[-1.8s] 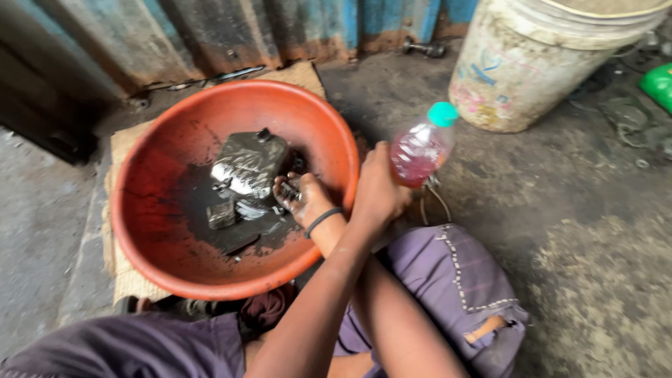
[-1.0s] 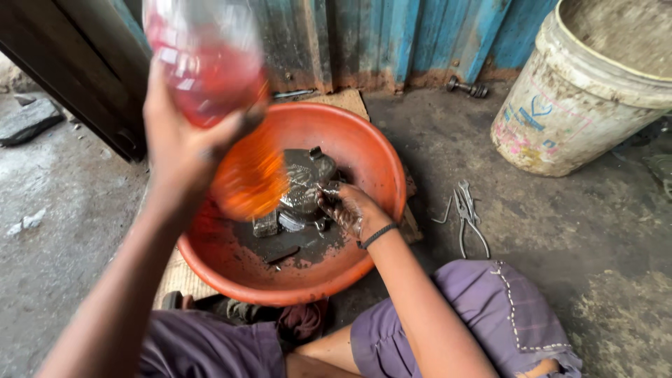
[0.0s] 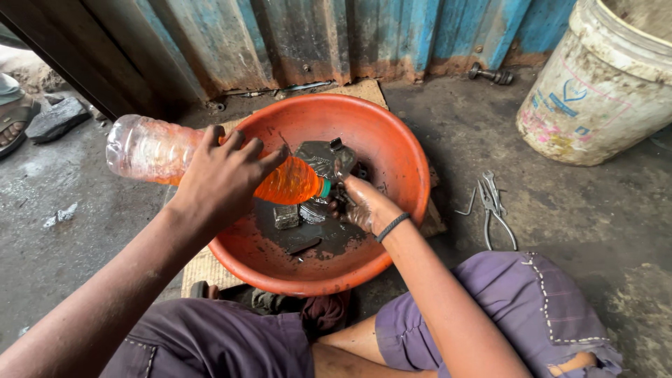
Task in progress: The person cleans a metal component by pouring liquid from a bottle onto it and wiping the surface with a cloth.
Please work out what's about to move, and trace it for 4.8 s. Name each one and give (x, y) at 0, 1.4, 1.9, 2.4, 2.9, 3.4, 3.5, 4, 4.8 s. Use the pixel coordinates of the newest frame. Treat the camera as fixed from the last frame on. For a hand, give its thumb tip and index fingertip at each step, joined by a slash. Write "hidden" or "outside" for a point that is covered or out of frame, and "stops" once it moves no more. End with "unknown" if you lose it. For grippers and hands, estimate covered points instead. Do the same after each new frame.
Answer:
plastic bottle of orange liquid with green cap: (215, 163) (206, 138) (175, 144) (178, 143) (173, 139) (179, 144) (180, 141) (186, 139) (179, 143)
left hand: (247, 193)/(280, 152) (251, 155)/(231, 131) (233, 163)/(206, 138) (239, 173)/(217, 142) (237, 173)/(214, 140) (246, 177)/(226, 143) (246, 177)/(222, 140) (247, 177)/(223, 143) (245, 177)/(228, 147)
right hand: (333, 168)/(327, 186) (333, 188)/(326, 184) (332, 189)/(326, 191) (329, 200)/(322, 185) (338, 166)/(329, 189) (336, 196)/(332, 182) (332, 193)/(332, 184) (345, 170)/(340, 184) (341, 166)/(328, 186)

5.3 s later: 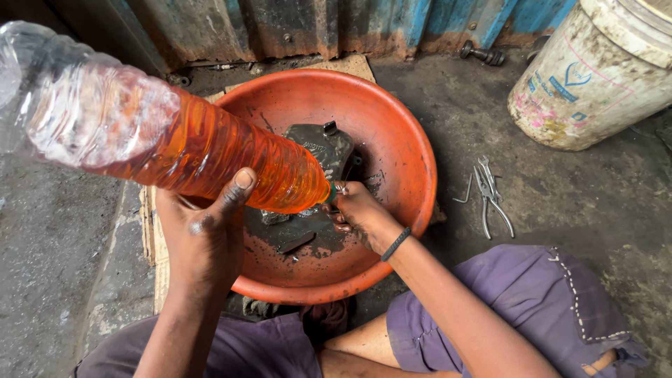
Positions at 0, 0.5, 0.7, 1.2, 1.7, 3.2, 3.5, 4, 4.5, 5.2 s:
plastic bottle of orange liquid with green cap: (168, 136) (179, 135) (179, 134) (178, 135) (181, 139) (156, 130) (155, 129) (147, 140) (155, 138) (147, 141)
handful of metal bolts: hidden hidden hidden (352, 194) (357, 196) (341, 199) (333, 191) (328, 195) (326, 196) (325, 200)
left hand: (248, 173)/(218, 133) (268, 183)/(234, 136) (261, 178)/(225, 134) (268, 187)/(236, 136) (268, 182)/(237, 137) (264, 177)/(227, 134) (256, 174)/(219, 131) (217, 169)/(177, 133) (229, 176)/(192, 135) (210, 168)/(175, 125)
right hand: (325, 195)/(317, 200) (363, 161)/(324, 179) (342, 173)/(331, 174) (359, 154)/(355, 180) (345, 171)/(339, 163) (333, 178)/(333, 189) (341, 168)/(328, 172) (335, 171)/(313, 177) (336, 190)/(310, 176) (323, 219)/(309, 191)

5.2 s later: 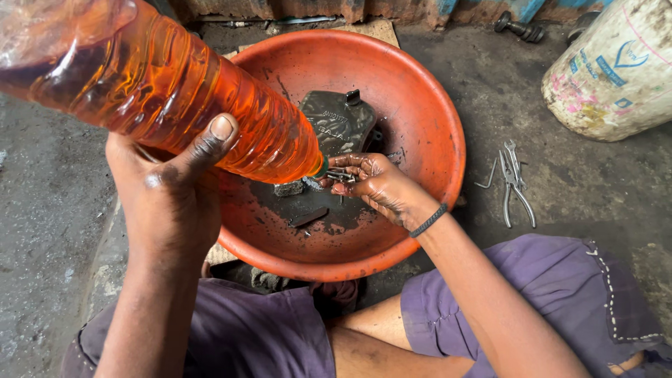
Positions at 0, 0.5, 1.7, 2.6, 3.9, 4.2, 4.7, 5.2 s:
plastic bottle of orange liquid with green cap: (158, 89) (158, 91) (156, 92) (161, 100) (172, 98) (163, 97) (162, 99) (164, 103)
handful of metal bolts: (340, 175) (337, 179) (351, 161) (351, 161) (351, 164) (355, 164) (353, 162) (348, 179)
left hand: (227, 126)/(188, 74) (216, 123)/(178, 77) (225, 124)/(191, 81) (201, 115)/(174, 88) (230, 121)/(196, 85) (220, 121)/(186, 85) (214, 119)/(183, 86) (215, 123)/(179, 94)
right hand: (337, 196)/(323, 165) (331, 197)/(320, 161) (359, 142)/(350, 144) (365, 140)/(357, 144) (358, 140)/(349, 151) (360, 142)/(343, 144) (361, 144)/(345, 146) (347, 143)/(338, 164)

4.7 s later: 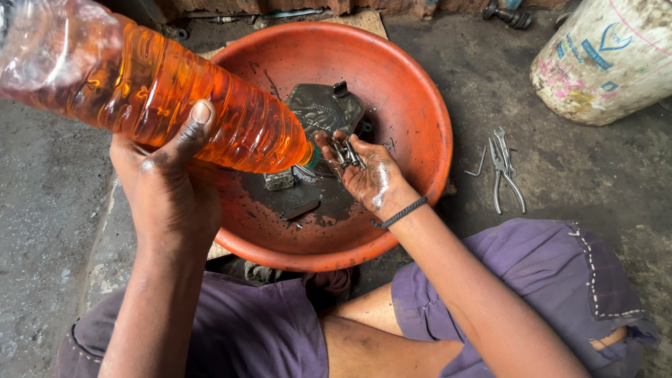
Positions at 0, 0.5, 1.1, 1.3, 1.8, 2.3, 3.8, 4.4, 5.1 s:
plastic bottle of orange liquid with green cap: (152, 92) (155, 97) (153, 89) (152, 91) (151, 86) (160, 82) (150, 91) (248, 76) (531, 67)
handful of metal bolts: (346, 153) (342, 171) (346, 177) (348, 174) (351, 173) (352, 168) (342, 165) hidden hidden
left hand: (204, 110)/(173, 80) (205, 115)/(170, 88) (207, 112)/(183, 93) (214, 114)/(193, 91) (219, 115)/(189, 88) (219, 115)/(192, 86) (201, 120)/(175, 93) (202, 65)/(231, 55) (509, 49)/(535, 33)
right hand: (354, 136)/(338, 138) (340, 135)/(331, 156) (335, 146)/(335, 166) (336, 138)/(338, 163) (349, 139)/(336, 157) (344, 142)/(340, 151) (351, 132)/(324, 149) (373, 167)/(360, 154) (349, 135)/(352, 147)

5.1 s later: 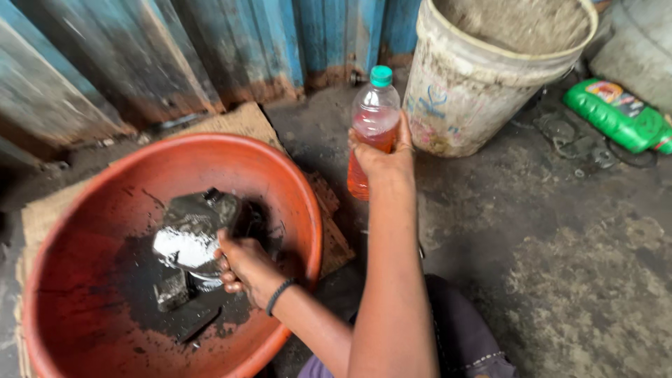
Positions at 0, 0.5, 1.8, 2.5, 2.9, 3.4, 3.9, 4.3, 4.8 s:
plastic bottle of orange liquid with green cap: (373, 136) (359, 137) (360, 151) stops
handful of metal bolts: hidden hidden (260, 247) (256, 237) (249, 259) (251, 261) (236, 250) (242, 219) (185, 292)
olive-green cloth: hidden hidden hidden outside outside outside (134, 338) (174, 303) (199, 293)
left hand: (350, 126)/(368, 108) (329, 154)/(366, 131) outside outside outside outside (51, 359)/(97, 305) (114, 306)/(150, 270) (146, 287)/(167, 265)
right hand: (216, 240)/(219, 252) (197, 223)/(200, 247) (239, 236)/(242, 240) (236, 223)/(237, 233) (221, 251)/(230, 261) (224, 248)/(228, 260) (221, 223)/(215, 243) (230, 196)/(220, 197) (200, 232)/(181, 223)

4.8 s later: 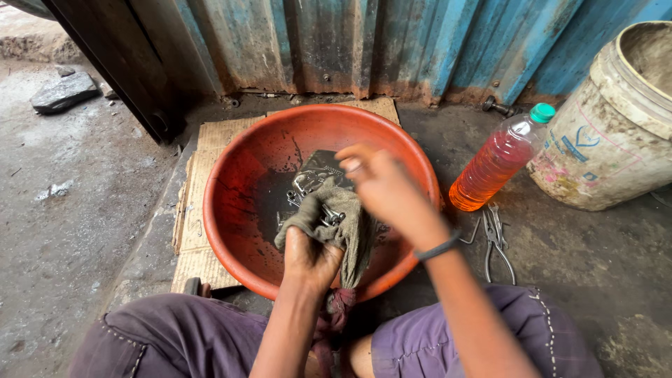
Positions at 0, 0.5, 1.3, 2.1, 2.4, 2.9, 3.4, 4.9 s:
handful of metal bolts: (330, 215) hidden hidden hidden (249, 235) (270, 233) hidden hidden
olive-green cloth: (334, 223) (339, 222) (339, 225) (240, 229) (249, 234) (264, 236) (284, 234) (299, 234)
maroon rag: (334, 320) (327, 340) (333, 332) (304, 338) (315, 349) stops
left hand: (307, 199)/(325, 190) (343, 186)/(355, 190) (322, 206)/(329, 198) (229, 209)/(235, 198) (234, 205)/(247, 201) (251, 205)/(270, 202) (288, 210)/(291, 203) (298, 226)/(304, 213)
right hand: (358, 173)/(345, 163) (374, 201)/(369, 204) (375, 201)/(371, 204) (335, 246)/(341, 243) (341, 238)/(341, 239) (339, 210)/(342, 206) (308, 222)/(314, 222) (337, 218)/(331, 198)

